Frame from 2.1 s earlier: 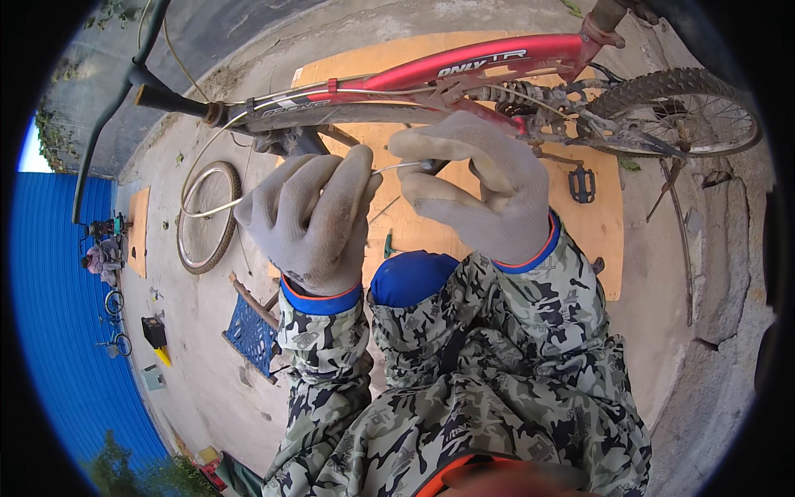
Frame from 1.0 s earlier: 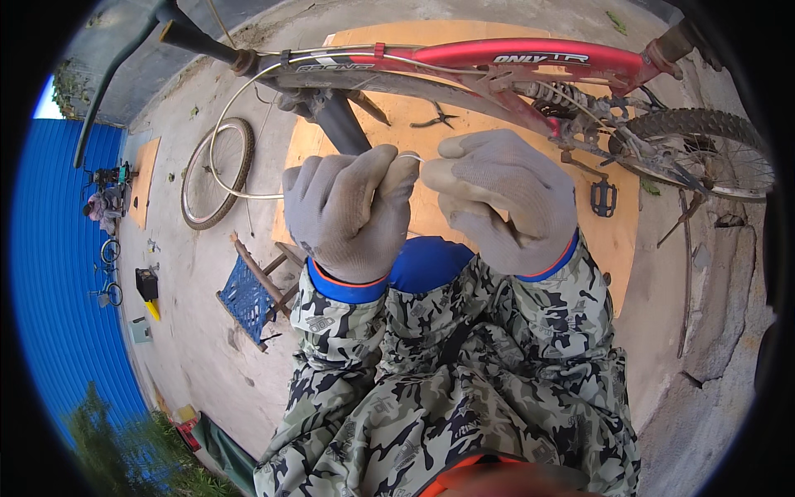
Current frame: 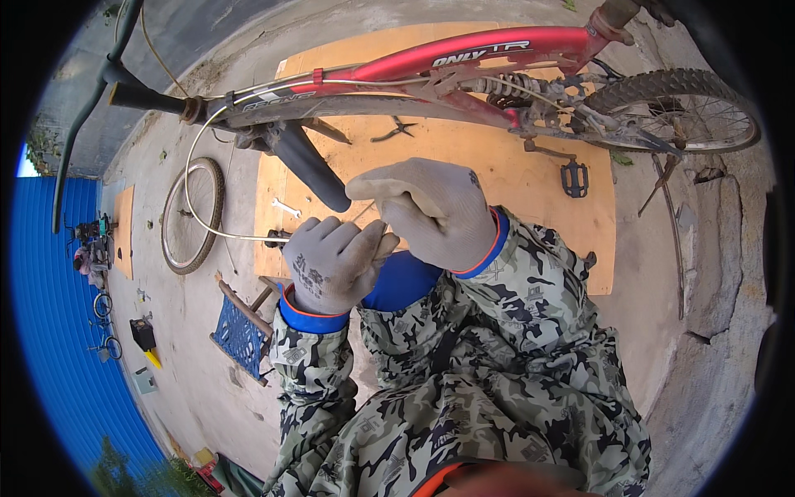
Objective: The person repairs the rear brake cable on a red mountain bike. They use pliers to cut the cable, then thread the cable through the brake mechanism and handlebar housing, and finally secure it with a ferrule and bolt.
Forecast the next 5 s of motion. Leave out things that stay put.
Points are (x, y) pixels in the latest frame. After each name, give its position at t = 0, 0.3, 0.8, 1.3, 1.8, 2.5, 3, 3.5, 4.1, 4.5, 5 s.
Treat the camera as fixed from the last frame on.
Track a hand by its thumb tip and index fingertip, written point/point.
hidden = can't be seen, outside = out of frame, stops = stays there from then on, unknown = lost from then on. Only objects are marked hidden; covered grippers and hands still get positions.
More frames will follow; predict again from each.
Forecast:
cream brake cable: (189, 162) (197, 149) (226, 124) (203, 139) (164, 187) (177, 211) (215, 213) (209, 194) (218, 137) (250, 111) (275, 103)
left hand: (390, 239)/(377, 232) (363, 228)/(350, 212) (228, 237)/(206, 206) (135, 363)/(113, 319) (166, 311)/(153, 300) (155, 337)/(152, 320) (176, 322)/(184, 300) (233, 262)/(223, 251) (166, 293)/(162, 271) (184, 272)/(182, 252) (184, 270)/(182, 252)
right hand: (393, 197)/(363, 183) (383, 188)/(364, 185) (475, 103)/(476, 100) (510, 96)/(525, 84) (509, 108)/(519, 107) (512, 107)/(510, 101) (531, 106)/(529, 101) (527, 110)/(524, 106) (562, 137)/(556, 130) (645, 163)/(608, 143) (695, 185)/(643, 129)

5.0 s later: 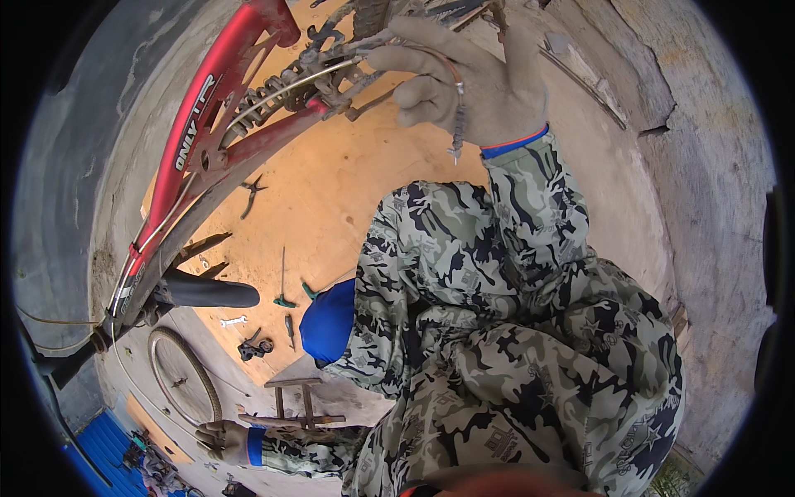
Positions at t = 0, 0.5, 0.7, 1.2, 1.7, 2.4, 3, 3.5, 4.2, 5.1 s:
cream brake cable: (121, 363) (121, 359) (121, 358) (124, 356) (123, 359) (123, 364) (122, 387) (155, 465) (151, 459) (141, 428)
left hand: (203, 446)/(193, 435) (203, 442)/(192, 431) (202, 440)/(192, 429) (202, 435)/(192, 424) (204, 434)/(194, 423) (204, 435)/(194, 425) (216, 460)/(205, 451) outside (225, 406)/(183, 425) (257, 382)/(196, 389)
right hand: (527, 27)/(392, 32) (554, 30)/(423, 19) (528, 40)/(431, 35) (554, 95)/(467, 4) (501, 102)/(449, 22) (500, 64)/(451, 23) (492, 75)/(441, 33) (486, 64)/(453, 40) (248, 363)/(212, 316) (267, 379)/(247, 374)

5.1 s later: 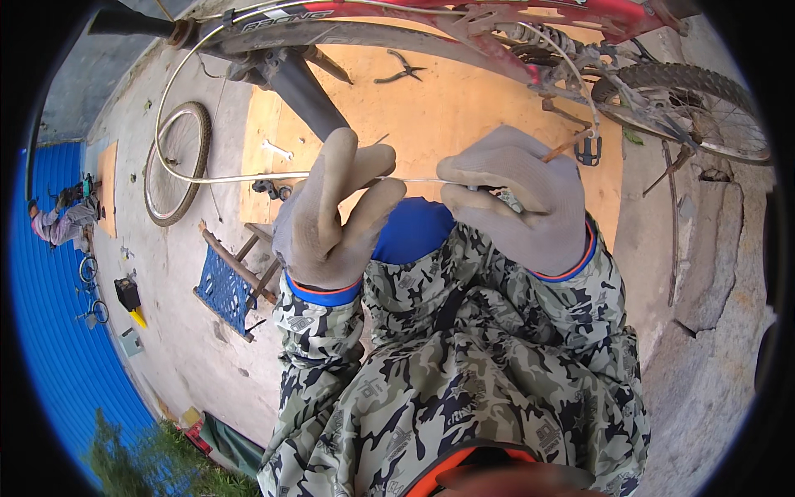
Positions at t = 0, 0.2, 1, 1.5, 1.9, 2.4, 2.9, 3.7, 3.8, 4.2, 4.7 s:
cream brake cable: (163, 102) (162, 103) (116, 139) (99, 153) (172, 84) (200, 38) (167, 74) outside outside (152, 107) (170, 117)
left hand: (403, 191)/(339, 124) (400, 183)/(348, 128) (345, 190)/(339, 173) (172, 337)/(138, 332) (198, 182)/(203, 160) outside outside outside outside (325, 29)/outside (342, 46)/outside
right hand: (455, 196)/(450, 170) (453, 206)/(446, 180) (507, 167)/(496, 140) (671, 150)/(672, 122) (658, 165)/(656, 151) (655, 167)/(644, 160) (643, 129)/(636, 115) (680, 147)/(658, 117) (682, 142)/(659, 109) (675, 157)/(655, 121) (677, 169)/(661, 137)

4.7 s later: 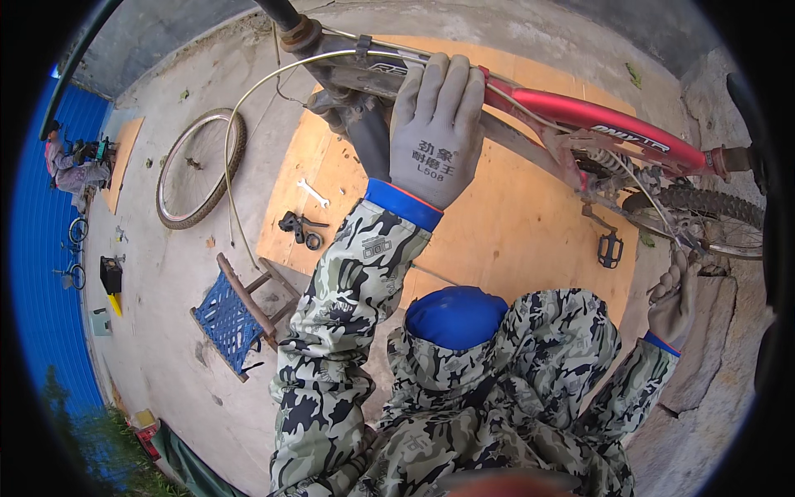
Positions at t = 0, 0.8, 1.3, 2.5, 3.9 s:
cream brake cable: (232, 118) (236, 120) (239, 80) (224, 125) (222, 150)
left hand: (469, 127)/(473, 72) (460, 110)/(460, 79) (479, 90)/(489, 67) (272, 202)/(289, 181) (136, 299)/(119, 268)
right hand: (687, 277)/(679, 250) (672, 270)/(667, 248) (661, 253)/(655, 238) (662, 264)/(654, 247) (663, 252)/(656, 238)

